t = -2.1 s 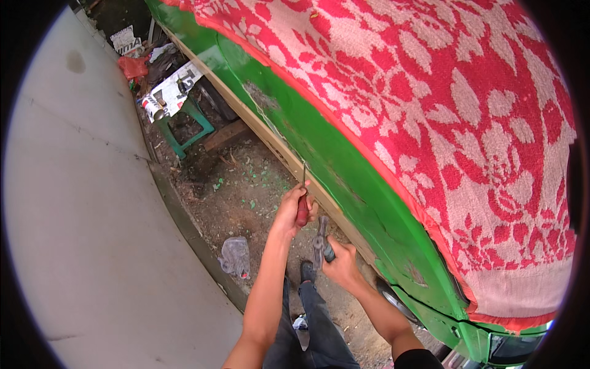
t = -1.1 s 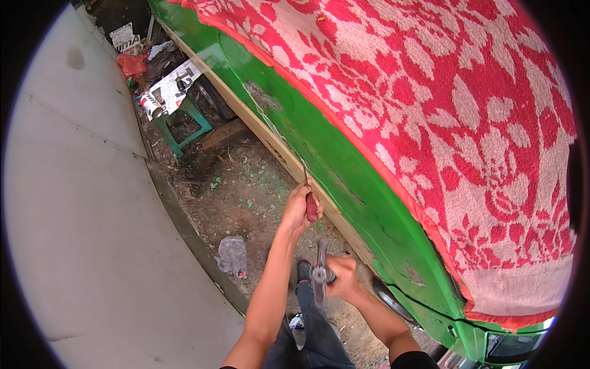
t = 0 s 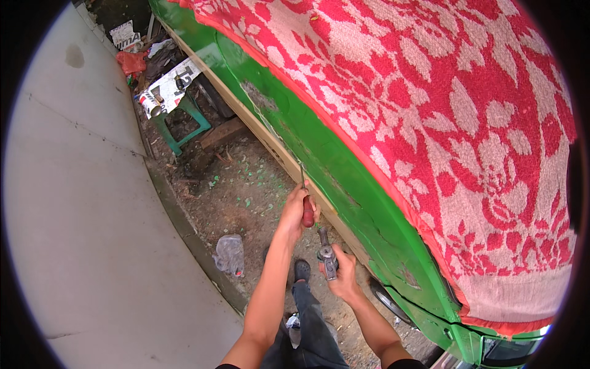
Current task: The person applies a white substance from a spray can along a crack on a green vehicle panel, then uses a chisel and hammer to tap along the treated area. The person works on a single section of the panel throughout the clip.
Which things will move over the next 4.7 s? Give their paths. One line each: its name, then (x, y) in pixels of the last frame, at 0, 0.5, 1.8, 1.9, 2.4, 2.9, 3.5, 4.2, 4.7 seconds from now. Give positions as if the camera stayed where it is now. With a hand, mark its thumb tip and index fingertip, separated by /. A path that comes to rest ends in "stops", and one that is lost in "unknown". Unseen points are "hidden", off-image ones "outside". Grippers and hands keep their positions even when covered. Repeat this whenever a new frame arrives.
metal hammer: (327, 253) (310, 256) (312, 268) (314, 274) (314, 254) (316, 262) (312, 262) (305, 240) (306, 255)
right hand: (318, 264)/(325, 257) (305, 266)/(315, 260) (307, 275)/(317, 266) (309, 276)/(318, 267) (311, 265)/(319, 254) (309, 269)/(317, 258) (304, 270)/(315, 260) (303, 256)/(311, 249) (298, 267)/(307, 252)

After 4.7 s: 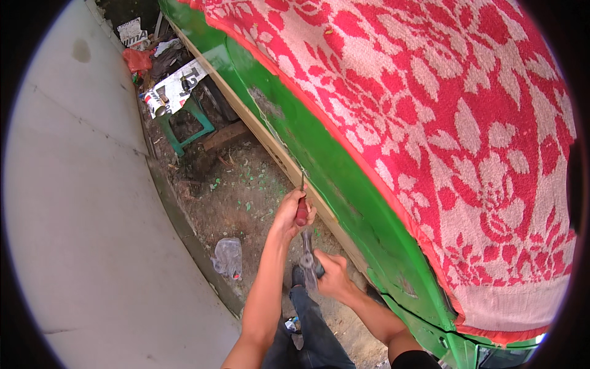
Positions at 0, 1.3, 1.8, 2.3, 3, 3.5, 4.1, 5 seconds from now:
red-handled chisel: (301, 205) (307, 202) (307, 207) (300, 202) (300, 198) (301, 199) (300, 200) (296, 193)
metal hammer: (308, 261) (310, 248) (319, 269) (309, 269) (301, 244) (296, 254) (288, 268) (297, 234)
left hand: (303, 191)/(307, 185) (307, 192)/(311, 185) (307, 194)/(312, 185) (301, 190)/(306, 184) (302, 186)/(307, 181) (303, 184)/(310, 180) (299, 186)/(309, 180) (299, 180)/(306, 178)
right hand: (299, 273)/(309, 258) (302, 267)/(313, 247) (308, 279)/(317, 264) (302, 281)/(310, 264) (290, 272)/(305, 257) (296, 270)/(302, 254) (289, 284)/(295, 265) (295, 258)/(304, 237)

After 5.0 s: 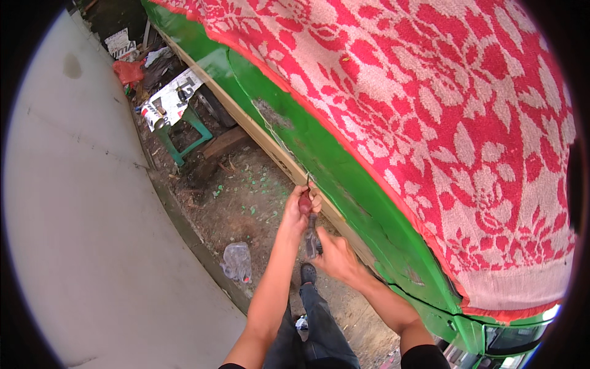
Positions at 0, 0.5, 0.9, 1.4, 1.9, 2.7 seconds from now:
red-handled chisel: (305, 198) (312, 202) (310, 214) stops
metal hammer: (312, 238) (310, 239) (318, 252) (320, 257) (321, 261) (319, 264)
left hand: (307, 186)/(314, 184) (317, 192)/(319, 193) (315, 201)/(318, 192) stops
right hand: (311, 260)/(319, 240) (305, 260)/(316, 242) (314, 265)/(320, 254) (313, 270)/(319, 256) (311, 274)/(321, 262) (313, 276)/(314, 263)

